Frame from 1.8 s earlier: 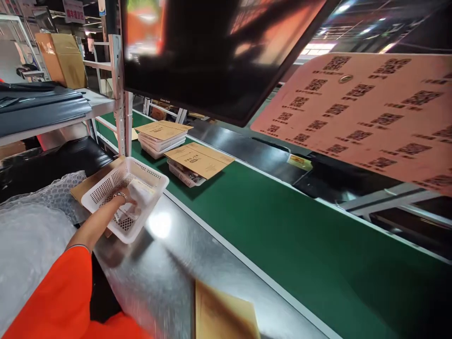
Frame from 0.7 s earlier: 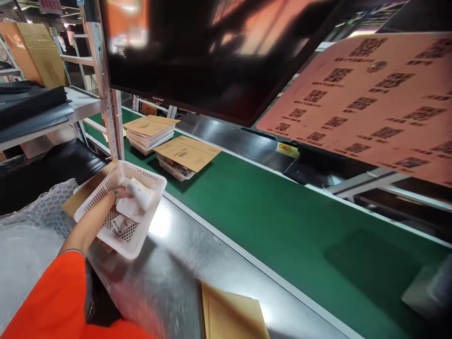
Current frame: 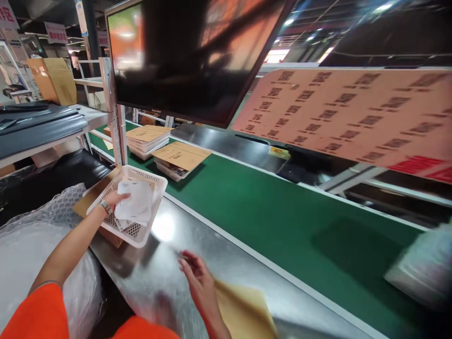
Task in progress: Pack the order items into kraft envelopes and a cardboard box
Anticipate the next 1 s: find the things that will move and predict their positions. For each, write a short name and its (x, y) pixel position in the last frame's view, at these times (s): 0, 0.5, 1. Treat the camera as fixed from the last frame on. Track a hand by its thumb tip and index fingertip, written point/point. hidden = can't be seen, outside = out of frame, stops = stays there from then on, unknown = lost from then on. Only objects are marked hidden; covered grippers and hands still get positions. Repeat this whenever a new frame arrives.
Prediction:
white packet with round tan item: (135, 202) (232, 294) outside
left hand: (135, 195)/(132, 195) (216, 334)/(227, 308) (229, 316)/(225, 301)
right hand: (183, 258)/(183, 251) (219, 303)/(207, 295) outside

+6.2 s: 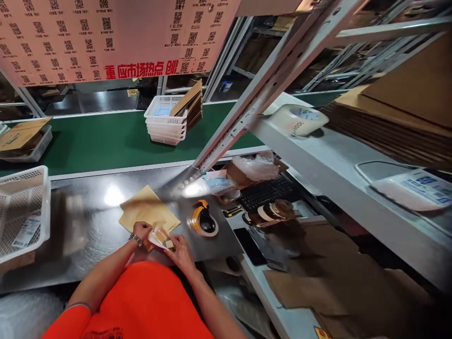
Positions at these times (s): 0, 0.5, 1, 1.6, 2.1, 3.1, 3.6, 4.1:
white packet with round tan item: (160, 238) (163, 241) (166, 252) (159, 245) (155, 240) (155, 240) hidden hidden
kraft padded envelope: (150, 209) (150, 209) (150, 209) (149, 213) (148, 214) (153, 211) (192, 247) hidden

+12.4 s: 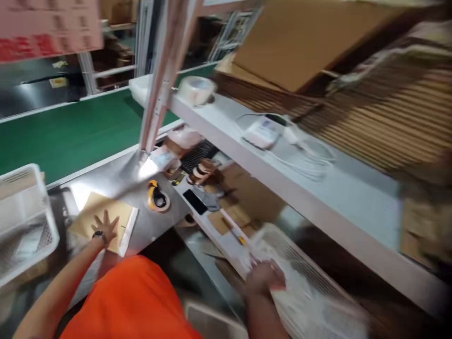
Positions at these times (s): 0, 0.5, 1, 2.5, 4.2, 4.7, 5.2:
white shipping label: (28, 244) (28, 244) (28, 244) (30, 248) (98, 249) (142, 249) (171, 258)

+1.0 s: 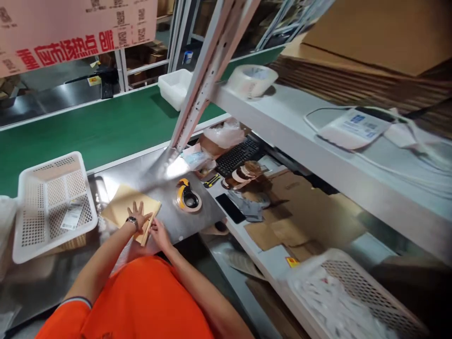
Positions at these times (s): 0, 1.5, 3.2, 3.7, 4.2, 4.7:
kraft padded envelope: (132, 213) (139, 221) (126, 216) stops
white shipping label: (71, 217) (71, 225) (135, 236) (179, 245) (211, 261) (222, 264)
left hand: (140, 234)/(152, 212) (135, 244)/(139, 239) (145, 240)/(143, 240) (184, 241)/(176, 239) (209, 252)/(200, 250) (220, 259)/(207, 251)
right hand: (150, 230)/(148, 218) (80, 217)/(73, 214) (154, 229)/(155, 214) (201, 260)/(191, 255) (236, 276)/(221, 269) (240, 273)/(228, 270)

